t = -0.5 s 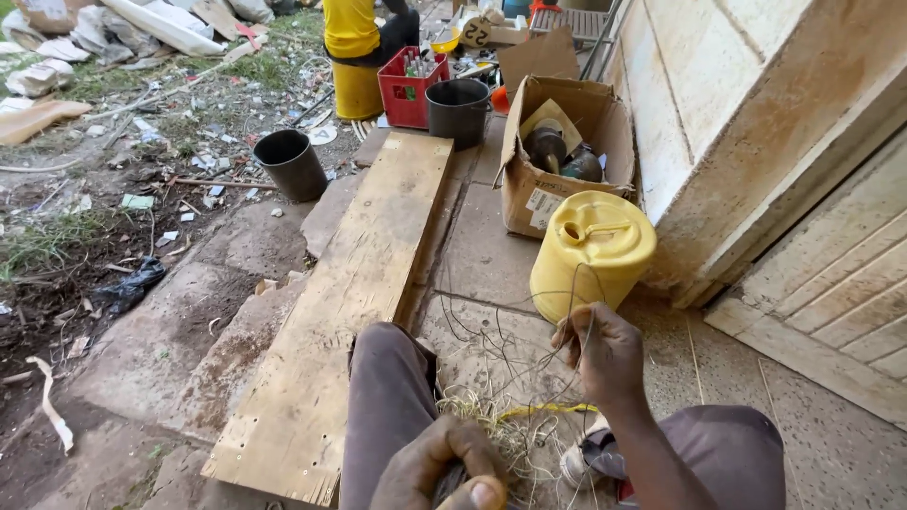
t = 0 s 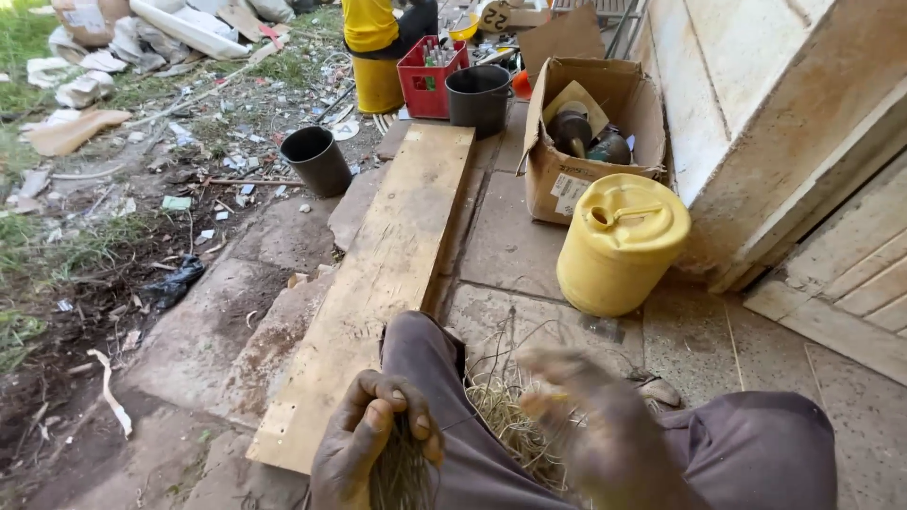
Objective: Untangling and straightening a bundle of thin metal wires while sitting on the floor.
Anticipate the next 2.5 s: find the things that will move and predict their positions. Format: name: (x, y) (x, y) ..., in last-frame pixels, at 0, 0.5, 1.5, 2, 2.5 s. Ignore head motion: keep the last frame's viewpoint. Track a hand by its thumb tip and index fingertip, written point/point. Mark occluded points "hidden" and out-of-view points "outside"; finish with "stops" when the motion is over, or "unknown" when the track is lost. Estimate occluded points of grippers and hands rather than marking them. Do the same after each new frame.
bundle of thin dark metal wires: (401, 470) (407, 448) (504, 448) (508, 443) hidden
left hand: (383, 406)/(397, 405) (383, 387)/(388, 378) (466, 382)/(476, 377) (463, 395)/(469, 392) (512, 412)/(504, 345)
right hand: (529, 405)/(515, 367) (492, 420)/(466, 378) (526, 431)/(501, 400) (510, 486)/(487, 400) (494, 473)/(478, 444)

